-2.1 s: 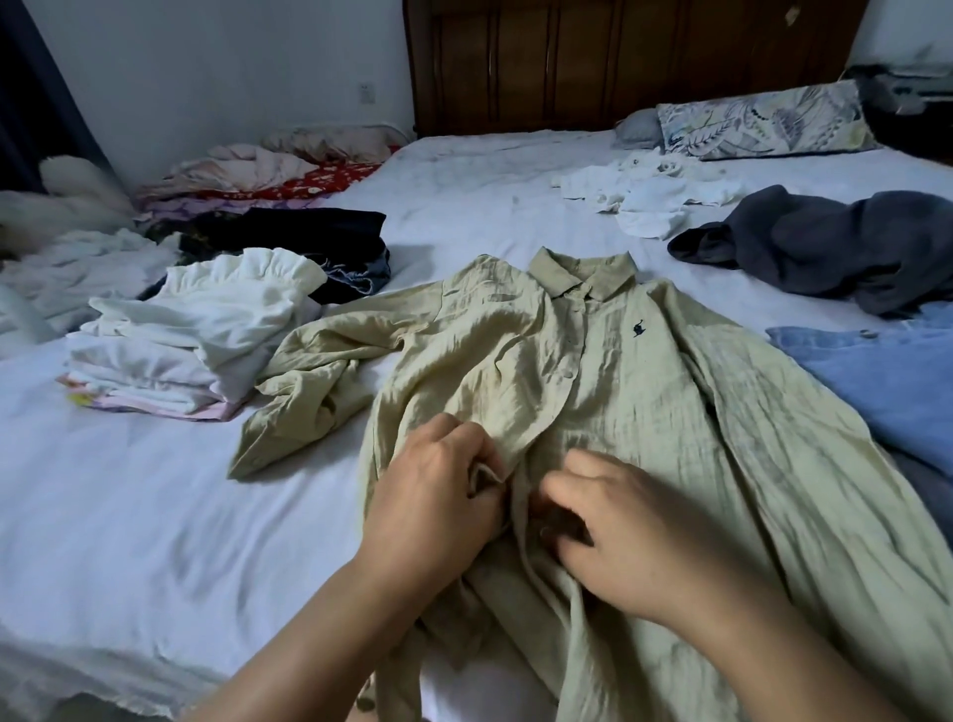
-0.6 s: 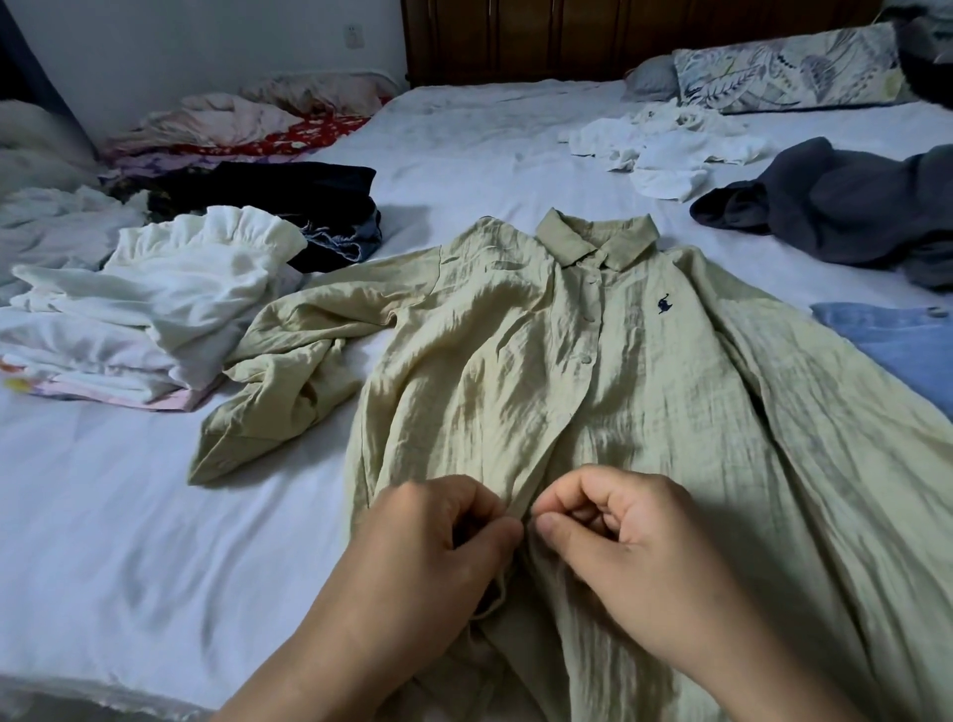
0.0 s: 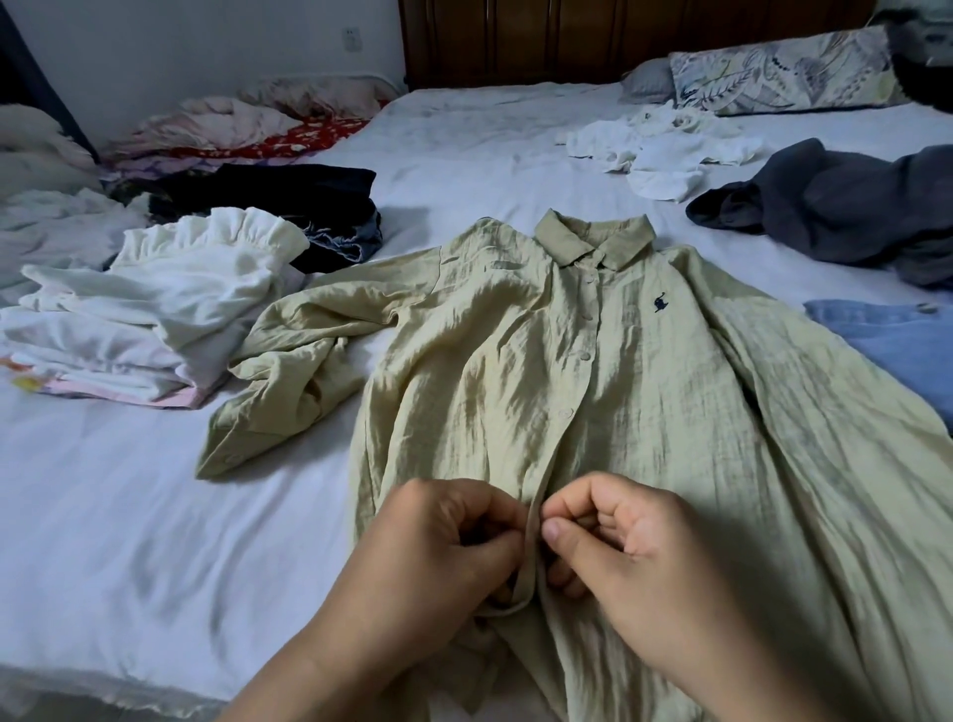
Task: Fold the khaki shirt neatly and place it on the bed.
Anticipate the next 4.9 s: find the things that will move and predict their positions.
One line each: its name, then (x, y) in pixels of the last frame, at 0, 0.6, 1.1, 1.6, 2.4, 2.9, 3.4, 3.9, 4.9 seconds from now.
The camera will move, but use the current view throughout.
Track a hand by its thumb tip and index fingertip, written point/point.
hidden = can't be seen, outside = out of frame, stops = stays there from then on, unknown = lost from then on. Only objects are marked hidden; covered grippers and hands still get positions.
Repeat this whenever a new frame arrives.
khaki button-up shirt: (573, 439) (571, 429) (572, 434) (576, 424) (582, 433) (597, 427) (602, 431) (588, 411) (598, 337)
left hand: (527, 535)/(544, 545) (561, 531)/(555, 516) (538, 543)/(528, 549) (555, 541)/(546, 565) (424, 350)/(417, 323) (504, 285)/(494, 245) (555, 321)/(520, 279) (553, 321)/(521, 281) (474, 244)/(490, 248)
right hand: (540, 526)/(531, 524) (549, 518)/(559, 489) (540, 528)/(543, 496) (562, 493)/(550, 450) (716, 359)/(697, 343) (644, 294)/(657, 266) (614, 318)/(635, 297) (612, 324)/(637, 310) (694, 274)/(673, 263)

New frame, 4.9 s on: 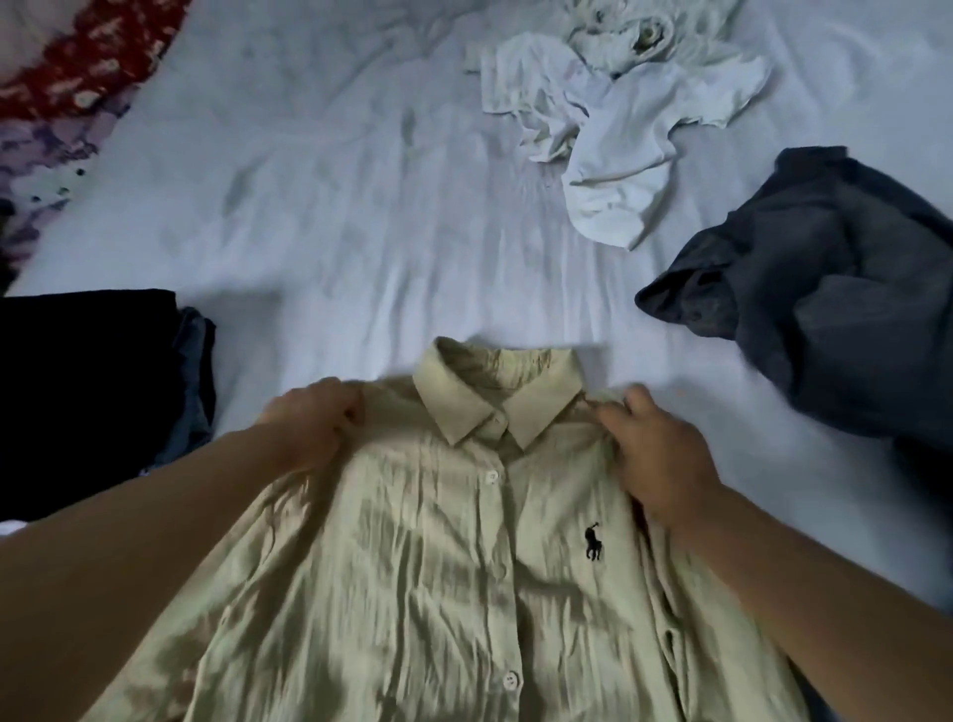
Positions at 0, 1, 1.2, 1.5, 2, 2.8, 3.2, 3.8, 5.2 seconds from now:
khaki button-up shirt: (499, 640) (490, 596) (483, 629) (474, 652) outside outside outside outside (599, 666)
left hand: (337, 429)/(362, 421) (418, 526)/(397, 460) (351, 684)/(341, 609) outside outside outside outside outside (742, 443)/(714, 372)
right hand: (633, 466)/(608, 437) (541, 507)/(557, 453) (564, 693)/(582, 635) outside outside outside outside outside (899, 560)/(899, 552)

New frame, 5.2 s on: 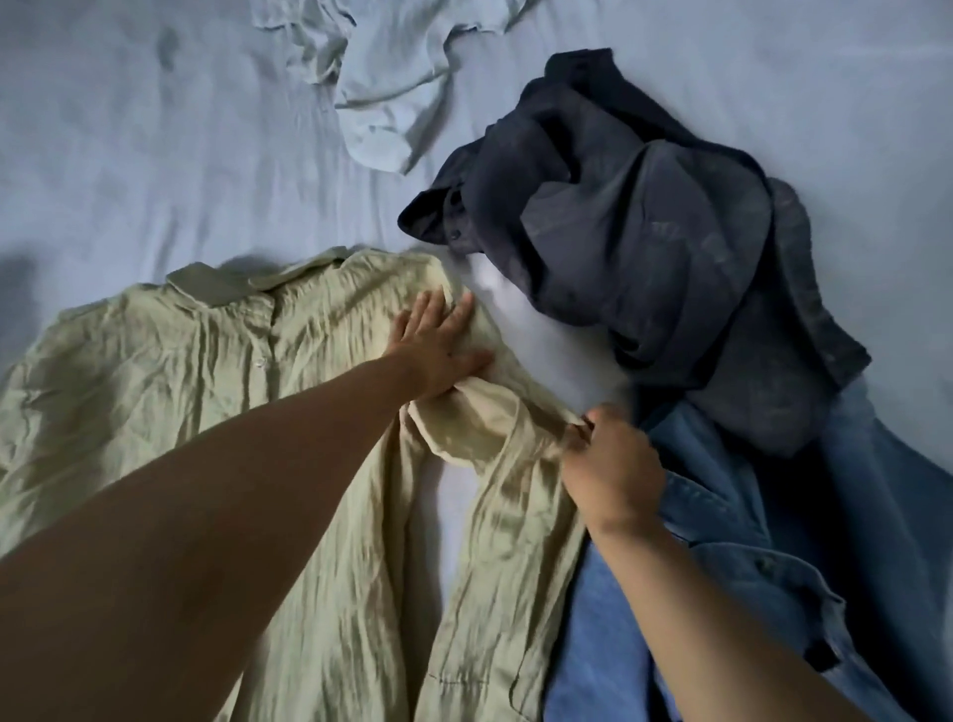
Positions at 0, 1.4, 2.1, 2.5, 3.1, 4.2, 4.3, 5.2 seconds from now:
khaki button-up shirt: (343, 551) (184, 646) (217, 619) (218, 618) (228, 615) (149, 660) (83, 690) (126, 665)
left hand: (484, 346)/(464, 285) (117, 541)/(121, 510) (45, 599)/(56, 602) (35, 625)/(35, 619) (136, 689)/(143, 582) (38, 689)/(76, 642) outside/(27, 639) outside/(11, 648)
right hand: (581, 421)/(591, 415) (321, 594)/(346, 545) (416, 453)/(441, 448) (476, 430)/(490, 425) (380, 510)/(407, 453) (195, 576)/(195, 535) (186, 577)/(200, 546) (1, 611)/(20, 598)

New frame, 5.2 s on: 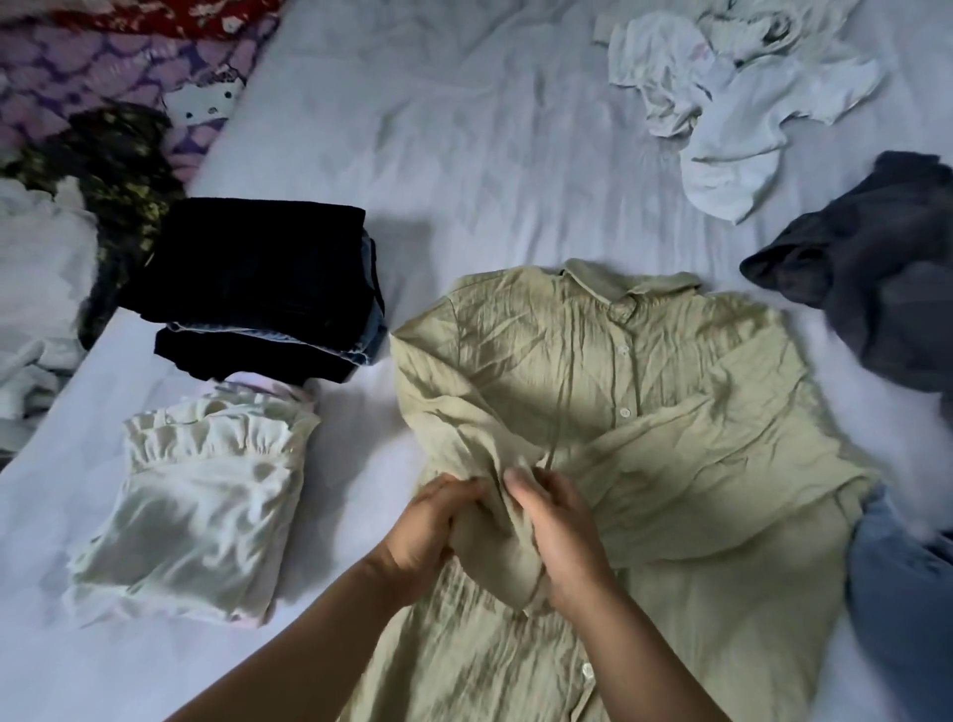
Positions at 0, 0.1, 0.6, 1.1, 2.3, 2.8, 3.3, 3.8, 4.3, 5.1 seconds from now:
khaki button-up shirt: (625, 543) (645, 538) (612, 529) (617, 526) (615, 511) (603, 487) (605, 465) (606, 477) (628, 514) (581, 705)
left hand: (497, 486)/(498, 506) (517, 504)/(520, 504) (451, 490)/(409, 442) (491, 413)/(479, 368) (555, 346)/(535, 293) (579, 294)/(553, 284) (575, 260)/(550, 216) (580, 278)/(553, 270) (589, 332)/(557, 339) outside
right hand: (504, 476)/(508, 471) (534, 489)/(531, 483) (711, 543)/(725, 544) (651, 580)/(677, 553) (709, 376)/(713, 356) (673, 300)/(693, 301) (689, 278)/(709, 239) (669, 272)/(707, 262) (729, 357)/(774, 390) outside

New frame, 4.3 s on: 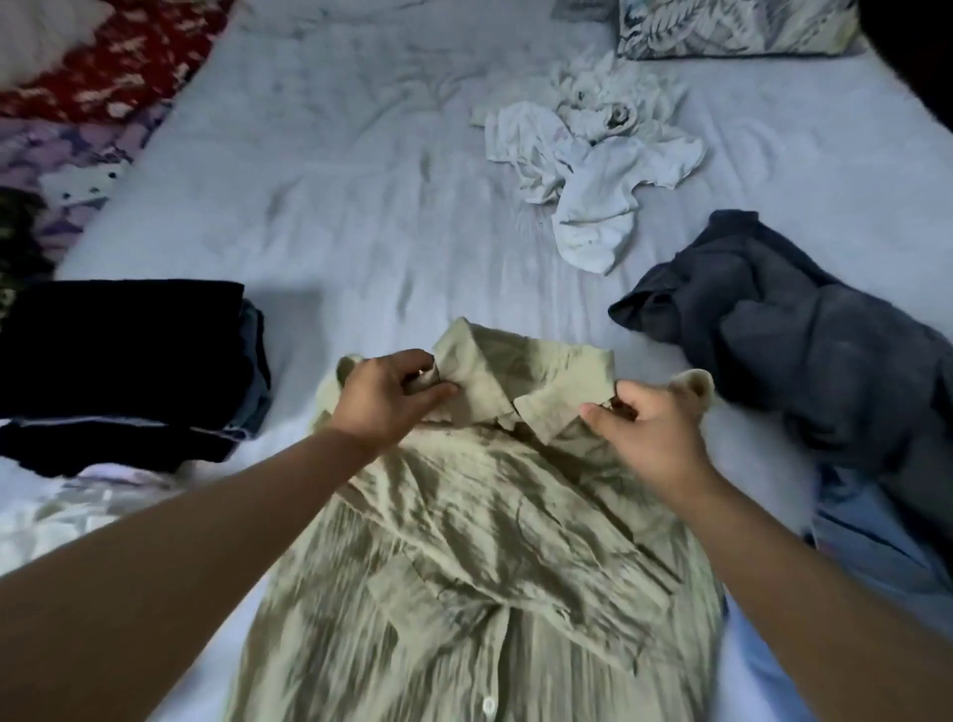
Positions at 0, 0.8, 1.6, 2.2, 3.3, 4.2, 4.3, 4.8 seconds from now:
khaki button-up shirt: (499, 566) outside outside outside outside outside outside outside
left hand: (452, 386)/(415, 398) outside outside (703, 715)/(705, 617) (688, 635)/(683, 585) (667, 695)/(667, 602) (615, 706)/(608, 605) (514, 684)/(508, 583)
right hand: (581, 398)/(622, 425) outside outside outside outside outside outside/(698, 718) outside/(673, 687)

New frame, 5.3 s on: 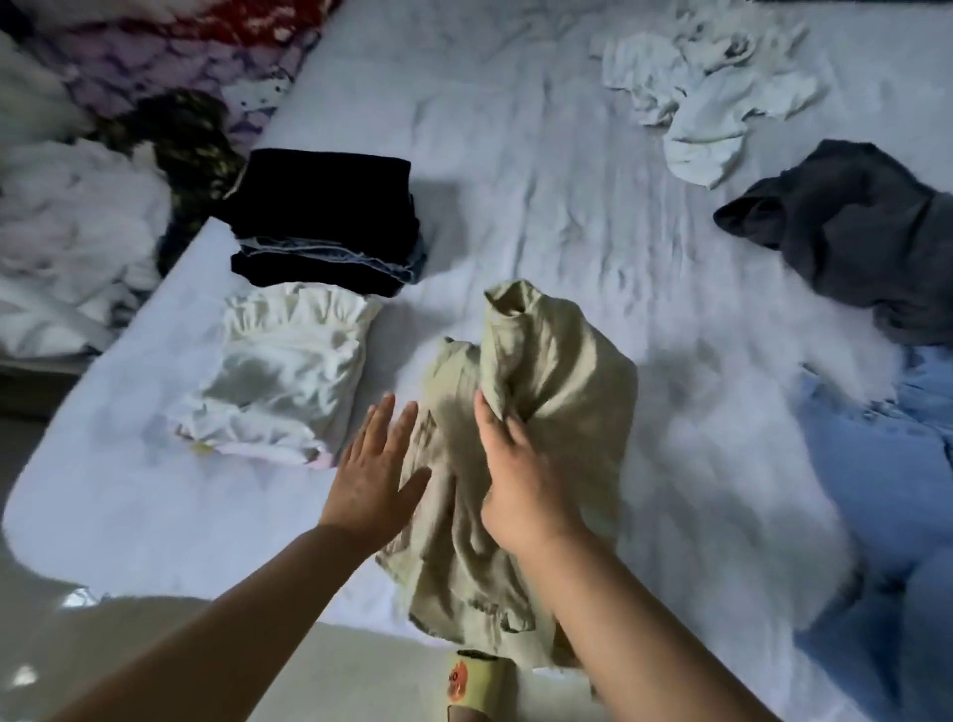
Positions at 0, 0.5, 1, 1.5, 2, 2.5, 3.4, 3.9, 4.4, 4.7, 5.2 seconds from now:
khaki button-up shirt: (536, 454) (499, 493) (503, 491) (492, 490) (502, 500) (505, 505) (505, 496) (502, 486) (510, 411) (513, 440) (507, 466)
left hand: (431, 464)/(408, 395) (453, 451)/(447, 423) (486, 561)/(478, 487) (351, 556)/(357, 528) (449, 545)/(432, 537) (512, 470)/(493, 382) (464, 442)/(465, 399) (477, 396)/(471, 379) (469, 321)/(473, 307) (444, 414)/(449, 417) (490, 461)/(486, 397)
right hand: (497, 477)/(475, 380) (551, 460)/(551, 407) (506, 513)/(518, 481) (513, 550)/(526, 504) (516, 566)/(538, 596) (518, 469)/(538, 419) (556, 432)/(577, 387) (547, 395)/(557, 383) (561, 346)/(576, 328) (556, 446)/(572, 445) (530, 462)/(528, 428)

